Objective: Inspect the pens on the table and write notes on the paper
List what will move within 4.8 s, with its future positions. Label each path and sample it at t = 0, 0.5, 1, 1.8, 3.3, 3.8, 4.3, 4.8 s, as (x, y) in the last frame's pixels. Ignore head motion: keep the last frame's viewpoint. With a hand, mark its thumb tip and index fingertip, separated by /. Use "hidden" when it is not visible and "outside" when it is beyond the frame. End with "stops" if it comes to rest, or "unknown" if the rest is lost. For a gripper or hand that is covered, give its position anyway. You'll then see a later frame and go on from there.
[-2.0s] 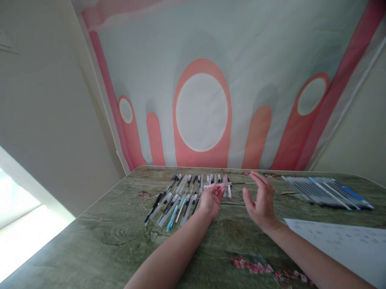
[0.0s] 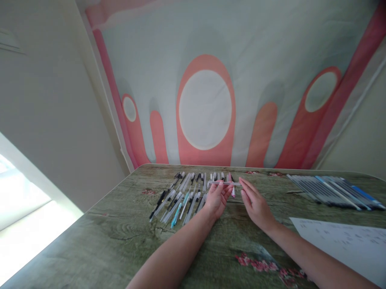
clear pen barrel: (225, 184) (227, 185) (219, 180) (209, 178) (213, 180) (216, 180) (223, 183) (223, 184)
small black pen tip: hidden hidden hidden hidden hidden (224, 201) (242, 185) (241, 186)
left hand: (223, 183)/(223, 183) (224, 184)/(224, 184) (216, 179)/(217, 181) (207, 176)/(208, 179) (212, 179)/(212, 181) (214, 180)/(214, 181) (221, 183)/(221, 183) (222, 183)/(222, 183)
right hand: (244, 194)/(240, 180) (247, 190)/(245, 189) (242, 194)/(237, 186) (223, 222)/(214, 205) (225, 222)/(217, 218) (232, 205)/(226, 202) (245, 188)/(243, 185) (245, 189)/(242, 186)

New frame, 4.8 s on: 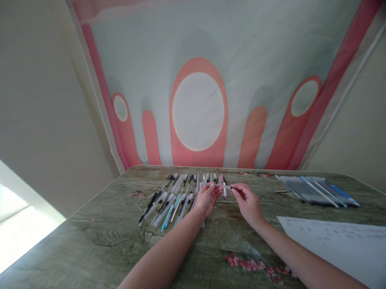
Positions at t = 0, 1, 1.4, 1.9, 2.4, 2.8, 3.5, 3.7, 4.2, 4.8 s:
right hand: (235, 191)/(232, 187) (235, 191)/(233, 189) (234, 191)/(232, 188) (235, 191)/(233, 194) (237, 190)/(234, 191) (238, 189)/(236, 199) (239, 189)/(236, 198) stops

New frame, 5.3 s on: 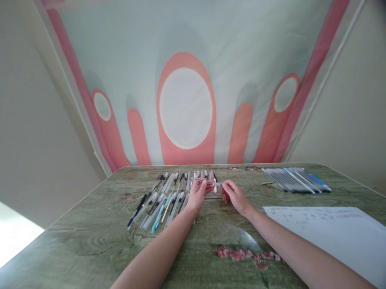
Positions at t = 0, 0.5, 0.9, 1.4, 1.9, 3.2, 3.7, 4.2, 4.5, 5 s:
clear pen barrel: (207, 181) (208, 182) (208, 182) (210, 182) (225, 185) (269, 194) (276, 186) (279, 190) stops
small black pen tip: hidden hidden hidden hidden (240, 189) (279, 209) hidden hidden hidden hidden
left hand: (206, 182)/(206, 181) (206, 181)/(205, 181) (206, 181)/(206, 181) (208, 182)/(208, 181) (221, 187)/(224, 189) (243, 211)/(247, 216) (255, 225)/(261, 219) (266, 231)/(261, 217) stops
right hand: (225, 184)/(223, 191) (225, 185)/(223, 192) (225, 184)/(223, 192) (227, 183)/(224, 190) (224, 185)/(217, 183) (265, 198)/(258, 187) (267, 186)/(267, 187) (263, 192)/(266, 197) stops

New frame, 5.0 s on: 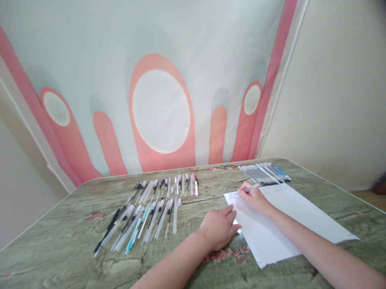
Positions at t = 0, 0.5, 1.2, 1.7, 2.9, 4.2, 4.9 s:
clear pen barrel: (251, 188) (251, 188) (251, 188) (253, 188) (227, 193) stops
left hand: (242, 228)/(238, 214) (242, 228)/(238, 215) (241, 228)/(238, 214) (236, 226)/(234, 218) (187, 211)/(187, 209) (214, 198)/(217, 202) (215, 198)/(217, 202)
right hand: (240, 191)/(242, 194) (240, 191)/(242, 195) (240, 192)/(242, 195) (240, 190)/(242, 193) (217, 194)/(214, 195) (219, 197)/(217, 190) (218, 197)/(218, 190)

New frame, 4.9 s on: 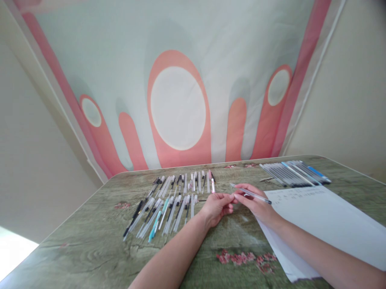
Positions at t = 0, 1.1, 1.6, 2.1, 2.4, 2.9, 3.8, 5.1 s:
small black pen tip: (269, 202) (263, 209) (265, 207) (270, 198) (273, 191) stops
left hand: (234, 197)/(236, 201) (232, 198)/(233, 198) (232, 198)/(233, 198) (232, 194)/(231, 196) (228, 191)/(228, 194) (227, 192)/(228, 193) (227, 192)/(228, 193) (231, 194)/(229, 196)
right hand: (238, 196)/(237, 188) (238, 195)/(236, 189) (238, 195)/(237, 190) (244, 188)/(236, 186) (251, 183)/(239, 185) (244, 189)/(238, 187) stops

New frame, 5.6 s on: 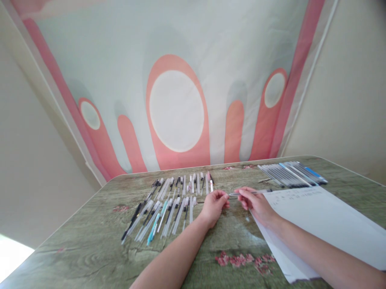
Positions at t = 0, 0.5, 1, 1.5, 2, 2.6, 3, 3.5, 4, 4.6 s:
clear pen barrel: (250, 193) (249, 192) (252, 190) (251, 191) (249, 191) (246, 191) (245, 191) (245, 192) (243, 192) (236, 193)
clear pen cap: (195, 201) (195, 201) (203, 199) (212, 196) (222, 193) (222, 191) (224, 191) (225, 192) (225, 192) (222, 197)
left hand: (230, 196)/(228, 198) (230, 196)/(229, 198) (210, 194)/(208, 194) (197, 200)/(196, 197) (221, 194)/(223, 193) (222, 190)/(219, 190) (223, 191)/(220, 191) (223, 191)/(221, 192) (227, 192)/(224, 192) (230, 197)/(226, 198)
right hand: (241, 191)/(236, 191) (241, 191)/(237, 192) (243, 188)/(239, 188) (242, 190)/(238, 190) (244, 188)/(238, 189) (246, 189)/(240, 190) (243, 189)/(238, 190) (242, 189)/(238, 191) (240, 191)/(235, 191) (250, 185)/(244, 189)

